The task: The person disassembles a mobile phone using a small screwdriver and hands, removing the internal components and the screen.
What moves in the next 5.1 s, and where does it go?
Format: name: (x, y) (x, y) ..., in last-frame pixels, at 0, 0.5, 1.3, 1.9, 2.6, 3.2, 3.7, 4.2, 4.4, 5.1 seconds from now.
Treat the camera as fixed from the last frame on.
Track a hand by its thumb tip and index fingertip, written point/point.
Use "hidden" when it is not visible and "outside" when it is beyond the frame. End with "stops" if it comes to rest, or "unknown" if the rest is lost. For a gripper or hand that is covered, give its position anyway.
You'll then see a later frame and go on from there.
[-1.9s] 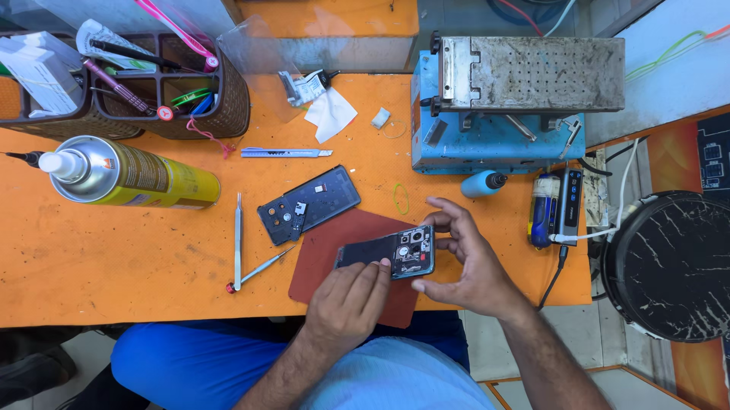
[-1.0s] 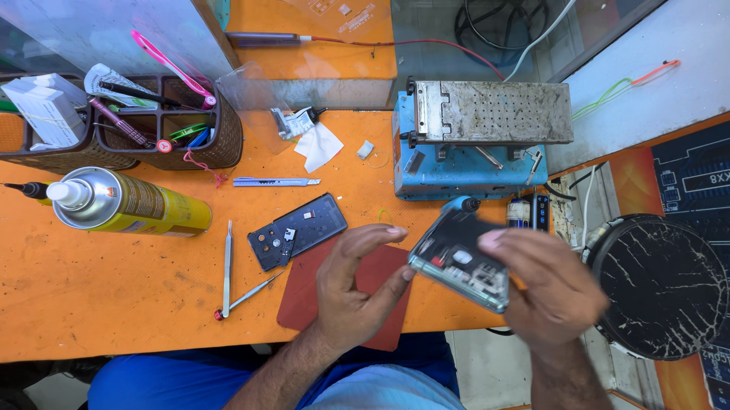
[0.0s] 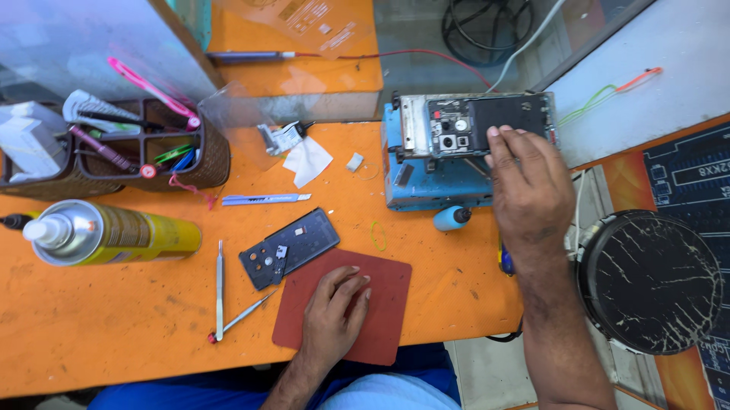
opened smartphone with exposed internals: (490, 124) (486, 120) (484, 122) (476, 127) stops
small thin metal razor blade: (405, 175) (405, 175) (405, 175) (405, 175) (405, 175) (408, 170) (386, 177) (372, 196) (374, 203) (472, 185)
left hand: (366, 294)/(363, 279) (372, 291)/(368, 275) (374, 293)/(371, 278) (374, 292)/(370, 279) (376, 285)/(373, 272) (410, 174)/(382, 154) (389, 180)/(383, 174) (372, 201)/(365, 196) (376, 208)/(369, 206) (465, 192)/(477, 177)
right hand: (489, 158)/(494, 132) (460, 179)/(495, 134) (462, 178)/(493, 136) (462, 210)/(480, 189) (385, 270)/(391, 265) (387, 267)/(392, 264) (385, 266)/(390, 264) (385, 278)/(386, 273) (429, 268)/(433, 257) (509, 190)/(506, 157)

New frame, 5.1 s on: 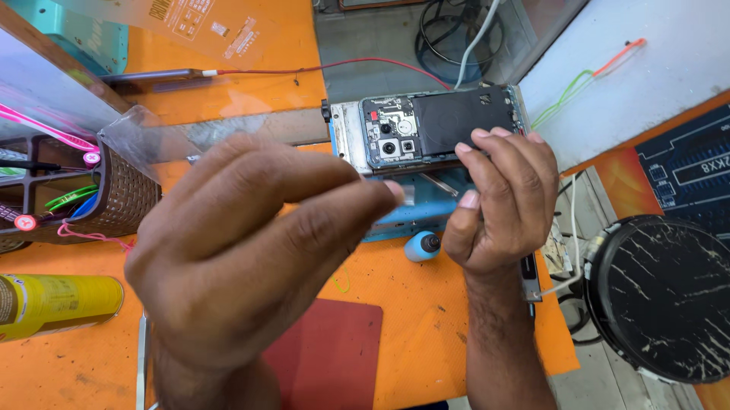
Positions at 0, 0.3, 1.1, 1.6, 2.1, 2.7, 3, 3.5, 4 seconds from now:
small thin metal razor blade: (404, 195) (368, 165) (312, 158) (318, 162) (315, 151) hidden hidden hidden hidden
left hand: (376, 209)/(377, 181) (331, 188)/(354, 155) (300, 163)/(305, 144) (301, 173)/(310, 157) (305, 160)/(307, 147) (291, 107)/(290, 95) (263, 181)/(256, 168) (247, 226)/(212, 196) (244, 206)/(235, 185)
right hand: (473, 194)/(464, 148) (464, 195)/(459, 139) (450, 189)/(442, 140) (447, 187)/(438, 142) (449, 185)/(440, 145) (452, 185)/(442, 144) (448, 185)/(440, 146) stops

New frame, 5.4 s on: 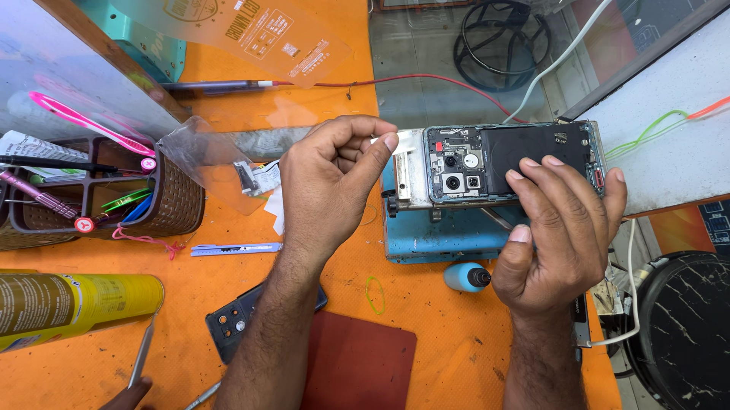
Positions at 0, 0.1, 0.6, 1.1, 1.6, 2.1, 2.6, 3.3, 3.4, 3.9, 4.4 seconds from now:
small thin metal razor blade: (384, 141) (386, 144) (391, 147) (391, 156) (402, 178) (401, 248) (436, 294) (359, 215) (362, 217) (375, 220) (375, 217)
left hand: (390, 139)/(390, 130) (391, 143)/(391, 134) (384, 146)/(380, 137) (384, 154)/(380, 144) (393, 174)/(389, 165) (391, 247)/(387, 234) (403, 300)/(410, 279) (339, 226)/(334, 203) (342, 228)/(338, 204) (357, 234)/(354, 211) (356, 231)/(355, 206)
right hand: (525, 226)/(513, 179) (525, 226)/(513, 179) (526, 226)/(514, 180) (526, 227)/(513, 183) (526, 225)/(513, 180) (518, 236)/(522, 195) (408, 290)/(428, 270) (410, 285)/(430, 281) (457, 269)/(484, 238) (483, 228)/(511, 163) unknown

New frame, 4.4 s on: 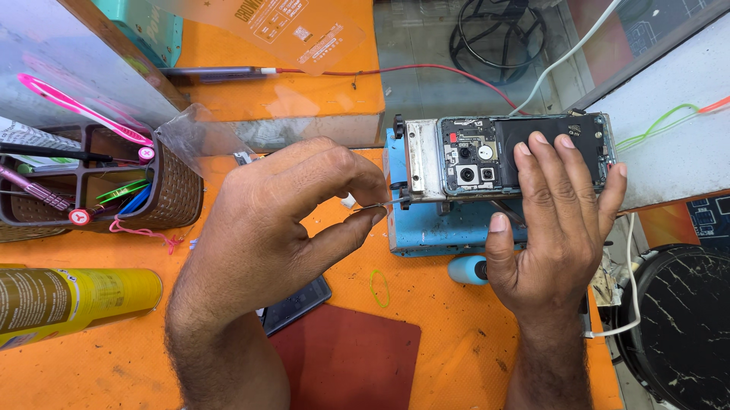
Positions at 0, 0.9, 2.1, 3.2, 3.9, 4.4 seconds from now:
opened smartphone with exposed internals: hidden hidden (525, 156) (381, 379) (313, 394) (322, 388)
small thin metal razor blade: (392, 203) (386, 209) (389, 211) (234, 348) hidden hidden
left hand: (371, 217)/(373, 192) (375, 223)/(376, 194) (376, 225)/(377, 194) (226, 366)/(227, 344) (267, 407)/(262, 389) (280, 402)/(270, 388)

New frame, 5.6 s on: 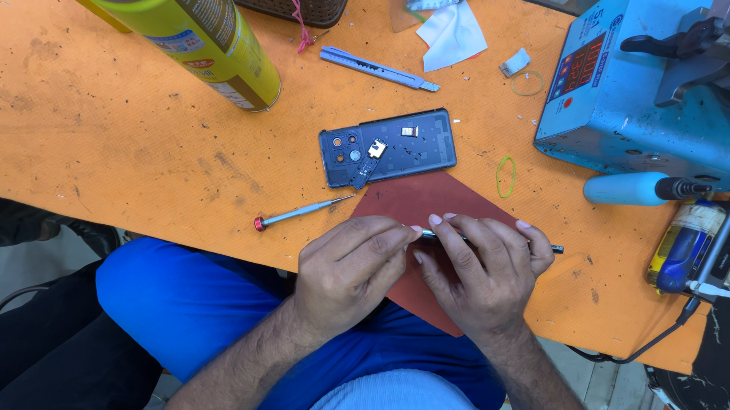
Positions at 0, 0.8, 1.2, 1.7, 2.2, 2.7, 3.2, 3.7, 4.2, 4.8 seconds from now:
left hand: (405, 245)/(410, 229) (398, 249)/(415, 235) (403, 248)/(413, 230) (407, 254)/(419, 236) (400, 265)/(421, 247) (407, 258)/(415, 238) (405, 255)/(424, 239) (406, 270)/(423, 246) (405, 276)/(426, 250) (399, 257)/(399, 242)
right hand: (421, 249)/(438, 221) (421, 247)/(445, 240) (423, 250)/(445, 240) (422, 253)/(444, 245) (425, 252)/(442, 246) (423, 253)/(440, 247) (423, 252)/(442, 244) (425, 254)/(444, 246) stops

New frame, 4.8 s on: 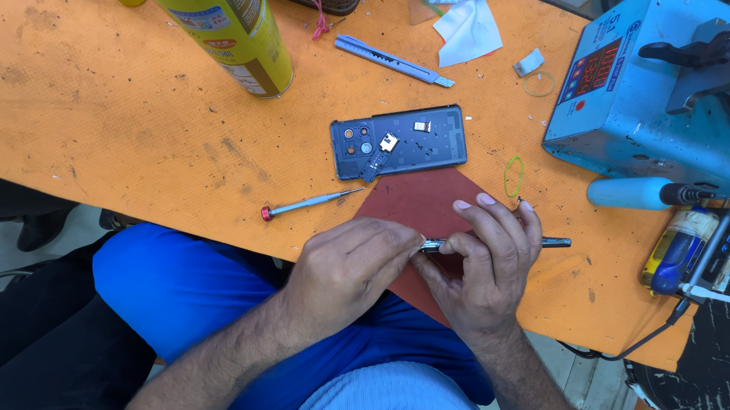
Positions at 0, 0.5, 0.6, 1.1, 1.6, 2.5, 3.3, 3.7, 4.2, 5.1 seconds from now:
left hand: (409, 254)/(411, 239) (410, 267)/(410, 251) (408, 268)/(412, 252) (403, 273)/(416, 252) (401, 276)/(414, 256) (405, 273)/(415, 258) (431, 278)/(438, 263) (430, 277)/(437, 263) (430, 280)/(437, 265) (433, 282)/(438, 268)
right hand: (413, 243)/(450, 249) (411, 246)/(450, 253) (410, 248)/(449, 253) (416, 264)/(444, 251) (430, 268)/(439, 260) (472, 251)/(461, 253) (474, 251)/(465, 256) (502, 248)/(493, 256) (533, 252)/(520, 260) (585, 259)/(575, 267)

